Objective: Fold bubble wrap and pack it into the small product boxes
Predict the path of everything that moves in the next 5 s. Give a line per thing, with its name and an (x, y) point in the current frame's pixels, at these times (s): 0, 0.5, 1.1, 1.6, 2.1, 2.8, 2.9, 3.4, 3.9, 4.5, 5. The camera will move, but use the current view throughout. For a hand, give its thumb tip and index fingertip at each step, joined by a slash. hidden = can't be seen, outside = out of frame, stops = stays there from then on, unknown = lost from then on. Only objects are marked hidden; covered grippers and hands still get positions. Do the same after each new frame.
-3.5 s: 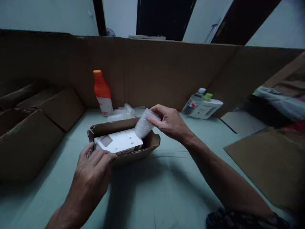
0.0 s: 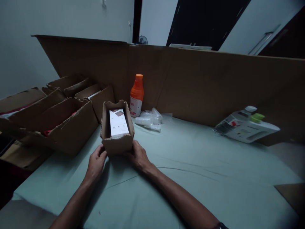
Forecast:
small cardboard box with white carton: (118, 128) (115, 111) (111, 107) stops
cardboard box with purple-white packs: (294, 197) (294, 197) (294, 197) (294, 197) (294, 197) (294, 197) (294, 197) (294, 197) outside (208, 163) (183, 160)
left hand: (111, 148)/(110, 143) (106, 128)/(107, 126) (106, 128)/(108, 126) (118, 130)/(116, 129) (119, 131)/(118, 130) (119, 135)/(120, 134) (119, 136)/(120, 134) (127, 148)/(128, 146) (129, 151)/(130, 147) (138, 156)/(135, 150) (154, 174)/(153, 156)
right hand: (126, 152)/(127, 140) (121, 133)/(124, 123) (117, 127)/(119, 120) (119, 145)/(114, 141) (91, 225)/(91, 219) (106, 182)/(101, 172) (105, 180)/(101, 169) (118, 189)/(119, 179) outside (230, 181)/(228, 180) unknown

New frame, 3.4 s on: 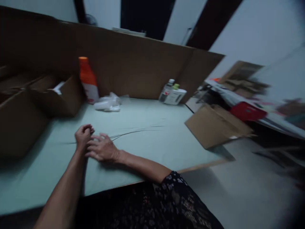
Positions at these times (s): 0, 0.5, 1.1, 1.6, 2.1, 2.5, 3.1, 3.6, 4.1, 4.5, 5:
cardboard box with purple-white packs: (217, 127) (218, 128) (159, 118) (140, 118) (127, 115) (129, 118) (128, 116) (124, 109) (117, 107) stops
long bubble wrap strip: (106, 106) (106, 106) (106, 106) (106, 106) (104, 115) (102, 125) (97, 142) (97, 145) (99, 145) (98, 151) (116, 152)
left hand: (91, 128)/(91, 126) (93, 129)/(94, 127) (101, 130)/(99, 128) (116, 137)/(114, 127) (102, 127)/(105, 125) (103, 106)/(105, 106) (95, 157)/(95, 148) (106, 119)/(106, 114) (101, 154)/(99, 146) (100, 172)/(105, 166) (115, 186)/(118, 190)
right hand: (87, 157)/(87, 152) (213, 112)/(217, 118) (156, 122)/(156, 122) unknown

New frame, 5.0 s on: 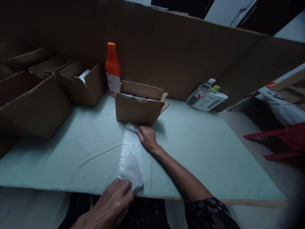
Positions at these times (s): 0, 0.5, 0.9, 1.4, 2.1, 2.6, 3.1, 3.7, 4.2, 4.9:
long bubble wrap strip: (132, 158) (138, 178) (134, 178) (134, 172) (134, 164) (133, 167) (130, 179) (134, 175) (134, 158) (134, 151)
left hand: (126, 197)/(129, 203) (120, 227)/outside (124, 185)/(129, 184) (127, 176)/(135, 170) (127, 189)/(134, 184) (118, 200)/(117, 194) (116, 223)/(118, 199) (120, 217)/(122, 219) (129, 158)/(125, 161) (128, 156)/(126, 158)
right hand: (138, 132)/(137, 132) (139, 138)/(137, 130) (147, 190)/(142, 176) (133, 183)/(132, 172) (132, 137)/(133, 129) (131, 137)/(131, 129) (129, 136)/(131, 131) (130, 136)/(131, 131) (130, 136)/(131, 130) (138, 184)/(135, 171)

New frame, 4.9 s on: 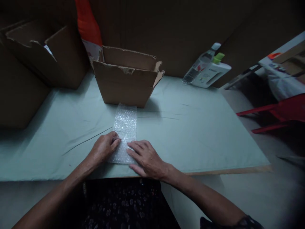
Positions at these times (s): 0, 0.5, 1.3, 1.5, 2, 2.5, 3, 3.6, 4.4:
cardboard box with purple-white packs: (128, 79) (128, 79) (128, 79) (128, 79) (128, 79) (128, 79) (133, 80) (128, 104) (125, 102)
long bubble wrap strip: (124, 134) (124, 135) (125, 140) (123, 145) (124, 145) (124, 156) (146, 132) (179, 126) (116, 150)
left hand: (119, 139)/(118, 142) (115, 152)/(120, 145) (117, 152)/(120, 144) (116, 160)/(121, 151) (112, 148)/(110, 138) (122, 156)/(120, 150) (119, 84)/(121, 69) (110, 114)/(116, 115) (119, 150)/(115, 144)
right hand: (131, 166)/(127, 153) (133, 155)/(128, 151) (130, 161)/(128, 150) (132, 159)/(127, 153) (131, 155)/(127, 148) (128, 163)/(126, 143) (150, 133)/(148, 135) (184, 128)/(178, 126) (119, 161)/(121, 145)

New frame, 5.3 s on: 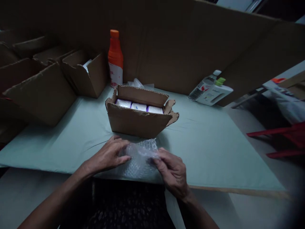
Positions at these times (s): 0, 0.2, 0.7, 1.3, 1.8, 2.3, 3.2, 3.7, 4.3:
long bubble wrap strip: (138, 159) (147, 162) (141, 158) (126, 156) (119, 158) (116, 161) (126, 160) (124, 165) (126, 159)
left hand: (129, 156)/(132, 147) (113, 159)/(117, 158) (99, 155)/(105, 151) (121, 163)/(124, 153) (110, 156)/(103, 142) (99, 165)/(97, 152) (113, 162)/(116, 158) (111, 157)/(114, 149) (109, 160)/(107, 148)
right hand: (154, 158)/(148, 159) (181, 151)/(176, 152) (183, 148)/(180, 151) (125, 171)/(121, 166) (128, 164)/(125, 161) (130, 156)/(127, 155) (139, 152)/(142, 153) (140, 157)/(142, 153) (145, 156)/(147, 156)

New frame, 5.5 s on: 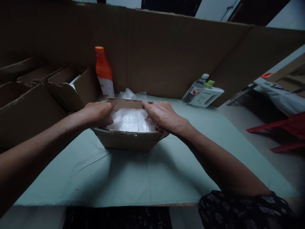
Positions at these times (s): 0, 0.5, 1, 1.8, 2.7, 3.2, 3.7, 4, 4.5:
cardboard box with purple-white packs: (132, 128) (132, 128) (132, 128) (132, 124) (85, 127) (60, 119) (60, 114) (64, 111) (67, 115)
long bubble wrap strip: (131, 121) (130, 122) (131, 123) (130, 117) (71, 125) (50, 115) (42, 107) stops
left hand: (109, 120)/(107, 120) (112, 122)/(111, 118) (128, 112)/(114, 119) (111, 132)/(104, 122) (68, 158)/(51, 151) unknown
right hand: (148, 113)/(145, 108) (147, 116)/(145, 114) (144, 116)/(144, 123) (149, 144)/(152, 129) (112, 130)/(113, 119) (87, 131)/(85, 117) (86, 134)/(82, 121) (87, 132)/(83, 125) (52, 90)/(56, 88)

